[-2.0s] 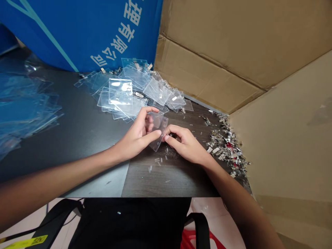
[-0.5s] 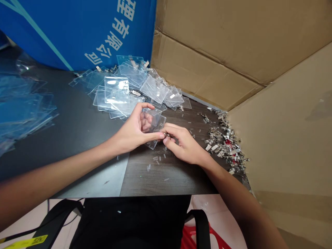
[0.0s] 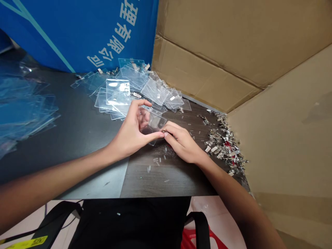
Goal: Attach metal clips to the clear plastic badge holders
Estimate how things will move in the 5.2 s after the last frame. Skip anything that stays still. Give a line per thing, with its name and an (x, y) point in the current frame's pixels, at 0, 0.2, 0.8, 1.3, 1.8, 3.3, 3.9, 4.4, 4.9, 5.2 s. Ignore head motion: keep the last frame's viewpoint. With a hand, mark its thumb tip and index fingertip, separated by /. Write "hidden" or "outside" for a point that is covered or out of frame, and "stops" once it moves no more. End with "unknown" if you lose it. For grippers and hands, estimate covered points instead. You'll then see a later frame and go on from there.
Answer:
clear plastic badge holder: (154, 125) (155, 125) (153, 123) (152, 124) (143, 94) (131, 107) (131, 107) (131, 107) (131, 107) hidden
small metal clip: hidden hidden hidden hidden hidden hidden hidden hidden (192, 111) (182, 111)
left hand: (165, 135)/(152, 107) (165, 135)/(153, 108) (161, 130)/(151, 109) (163, 129)/(152, 110) (143, 86)/(138, 81) (61, 101)/(46, 91) unknown
right hand: (163, 133)/(160, 140) (163, 132)/(162, 140) (162, 132)/(163, 140) (161, 130)/(161, 139) (176, 116)/(172, 111) (197, 120)/(196, 117) (197, 118)/(193, 120) (196, 118)/(192, 119) (193, 113)/(188, 115) (181, 115)/(182, 125)

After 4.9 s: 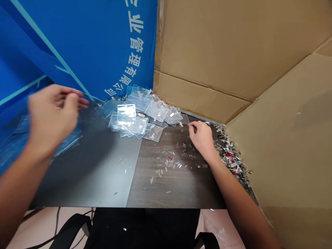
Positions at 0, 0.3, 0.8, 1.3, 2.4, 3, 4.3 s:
clear plastic badge holder: hidden (141, 138) (155, 151) (156, 144) (151, 150) (154, 147) (153, 144)
small metal clip: (190, 125) (180, 126) (165, 151) (174, 149) (160, 148) (157, 155) (160, 151)
right hand: (191, 127)/(187, 128) (179, 130)/(180, 138) (155, 154)/(156, 159) (161, 148)/(161, 150) (160, 149)/(159, 158) (153, 153)/(158, 160) (155, 160)/(154, 157)

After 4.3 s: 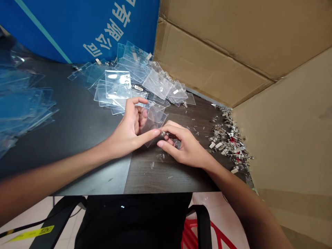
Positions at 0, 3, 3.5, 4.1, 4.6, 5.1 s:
clear plastic badge holder: hidden hidden (46, 60) (164, 113) (161, 128) (161, 136)
right hand: (157, 144)/(156, 140) (211, 117)/(205, 116) (206, 110)/(203, 110) (175, 114)/(167, 126) (173, 125)/(170, 130) (172, 129)/(170, 139)

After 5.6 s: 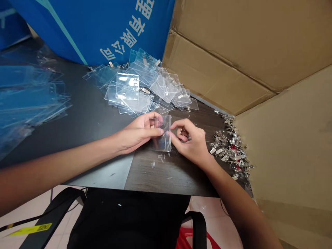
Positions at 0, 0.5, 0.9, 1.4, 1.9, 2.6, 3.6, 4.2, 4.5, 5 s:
clear plastic badge holder: (161, 133) (166, 130) (167, 133) (161, 132) (159, 132) (161, 137) (160, 127) (160, 128) (160, 127) (161, 122)
small metal clip: (184, 133) (190, 132) (186, 129) (182, 126) (174, 131) (172, 129) (168, 130) (166, 132) (164, 130) (168, 129)
left hand: (168, 134)/(161, 123) (173, 143)/(166, 134) (172, 139)/(162, 130) (165, 134)/(159, 123) (168, 134)/(167, 123) (169, 137)/(170, 126) (162, 128)/(157, 112) (163, 129)/(158, 114) (162, 127)/(157, 112) (166, 130)/(158, 115)
right hand: (171, 131)/(170, 131) (179, 125)/(174, 130) (174, 132)/(168, 138) (173, 131)/(173, 124) (178, 134)/(185, 126) (168, 132)/(175, 129) (166, 132)/(168, 130) (163, 136)/(167, 129) (162, 136)/(166, 134) (164, 135)/(165, 127)

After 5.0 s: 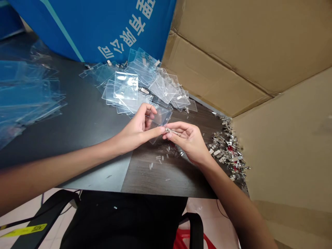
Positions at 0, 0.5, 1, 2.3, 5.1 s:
clear plastic badge holder: (160, 122) (159, 121) (159, 120) (152, 110) hidden
small metal clip: (168, 130) (167, 129) (167, 131) (170, 111) hidden
left hand: (165, 130)/(157, 116) (163, 130)/(154, 112) (162, 130)/(154, 112) (155, 104)/(149, 103) unknown
right hand: (163, 136)/(163, 128) (162, 136)/(164, 128) (158, 139)/(164, 130) (174, 118)/(174, 112) (217, 116)/(212, 116)

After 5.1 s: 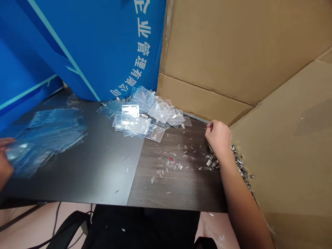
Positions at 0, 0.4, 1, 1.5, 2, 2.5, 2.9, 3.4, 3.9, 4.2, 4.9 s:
clear plastic badge holder: hidden (104, 134) (157, 146) (161, 146) (163, 144) (162, 148) (162, 152) (160, 155) (158, 150) (156, 147) (158, 149)
small metal clip: (209, 126) (193, 128) (175, 146) (176, 148) (181, 150) (177, 149) (175, 152) (175, 154) (168, 144) (161, 149) (161, 153)
right hand: (210, 128)/(207, 128) (195, 128)/(192, 127) (164, 147)/(167, 147) (162, 148)/(165, 153) (173, 143)/(169, 146) (164, 145)/(167, 151) (164, 151)/(169, 158) (162, 152)/(168, 160) (169, 143)/(165, 150) (159, 147)/(162, 157) (157, 151)/(162, 159)

